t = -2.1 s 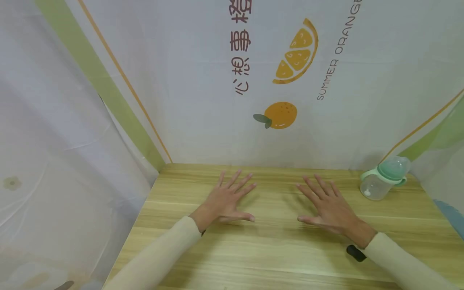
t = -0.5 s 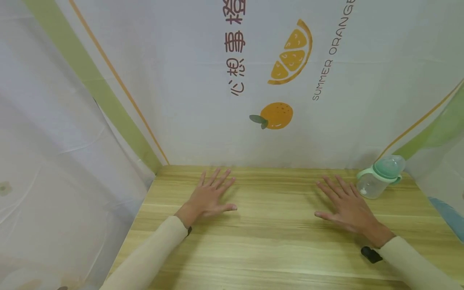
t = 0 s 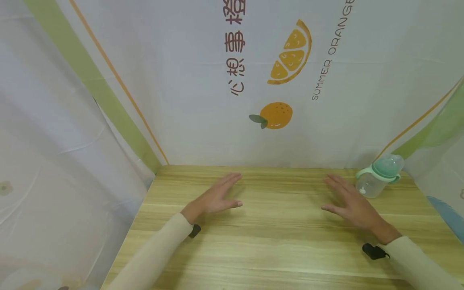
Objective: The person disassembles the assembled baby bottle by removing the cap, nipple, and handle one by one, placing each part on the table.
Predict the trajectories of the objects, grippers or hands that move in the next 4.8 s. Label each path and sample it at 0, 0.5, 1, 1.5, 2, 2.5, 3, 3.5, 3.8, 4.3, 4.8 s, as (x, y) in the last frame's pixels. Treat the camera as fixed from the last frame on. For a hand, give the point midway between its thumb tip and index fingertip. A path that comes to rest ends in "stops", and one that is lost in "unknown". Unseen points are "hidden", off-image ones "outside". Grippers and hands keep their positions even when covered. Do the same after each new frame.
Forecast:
baby bottle with green collar and handles: (376, 177) (376, 177) (376, 177) (376, 177) (376, 177) (376, 177) (377, 176) (376, 176) (372, 178) (363, 181) (353, 185)
clear plastic dome cap: (389, 165) (389, 165) (389, 165) (389, 165) (389, 165) (389, 165) (389, 165) (388, 165) (383, 166) (373, 170) (362, 175)
left hand: (239, 189) (247, 184) (265, 185) (287, 181) (301, 180) (319, 178) (326, 179) (327, 182) (328, 183) (333, 184) (335, 186)
right hand: (320, 193) (331, 186) (344, 182) (360, 185) (372, 187) (375, 185) (369, 185) (369, 184) (366, 186) (356, 190) (344, 194)

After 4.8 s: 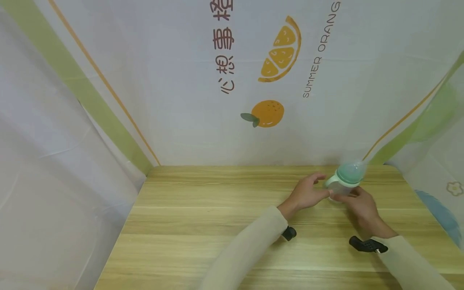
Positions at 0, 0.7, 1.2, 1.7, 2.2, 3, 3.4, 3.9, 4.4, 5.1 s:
baby bottle with green collar and handles: (344, 182) (335, 186) (329, 187) (324, 189) (318, 190) (305, 191) (298, 191) (289, 190) (281, 188) (271, 186)
clear plastic dome cap: (353, 172) (343, 175) (336, 177) (330, 178) (324, 179) (309, 181) (302, 180) (293, 179) (284, 178) (273, 176)
left hand: (327, 183) (325, 182) (325, 186) (320, 187) (314, 188) (301, 189) (295, 189) (286, 188) (277, 186) (266, 184)
right hand: (336, 191) (328, 193) (323, 197) (319, 199) (314, 201) (304, 203) (300, 203) (291, 201) (284, 199) (274, 198)

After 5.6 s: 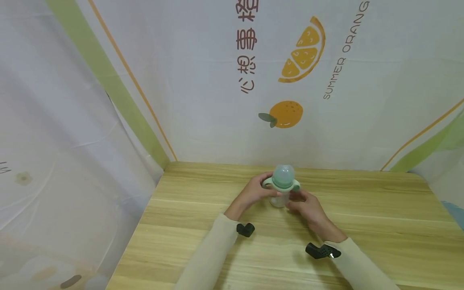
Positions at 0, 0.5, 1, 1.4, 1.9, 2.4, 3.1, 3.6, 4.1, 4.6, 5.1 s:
right hand: (285, 197) (285, 197) (286, 197) (292, 190) (299, 174) (288, 167) (277, 172) stops

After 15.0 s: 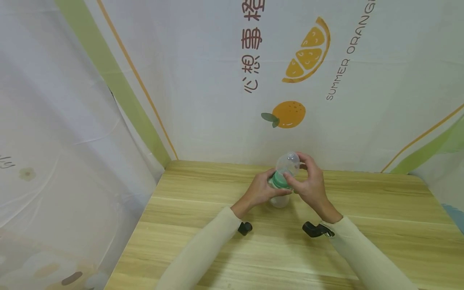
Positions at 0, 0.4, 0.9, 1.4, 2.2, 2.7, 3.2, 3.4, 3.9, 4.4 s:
clear plastic dome cap: (288, 164) (289, 163) (291, 161) (296, 160) (302, 160) (307, 161) (310, 161) (311, 162) (314, 164) (316, 165)
right hand: (286, 164) (286, 163) (289, 162) (294, 160) (300, 160) (304, 161) (308, 162) (308, 162) (311, 164) (314, 164)

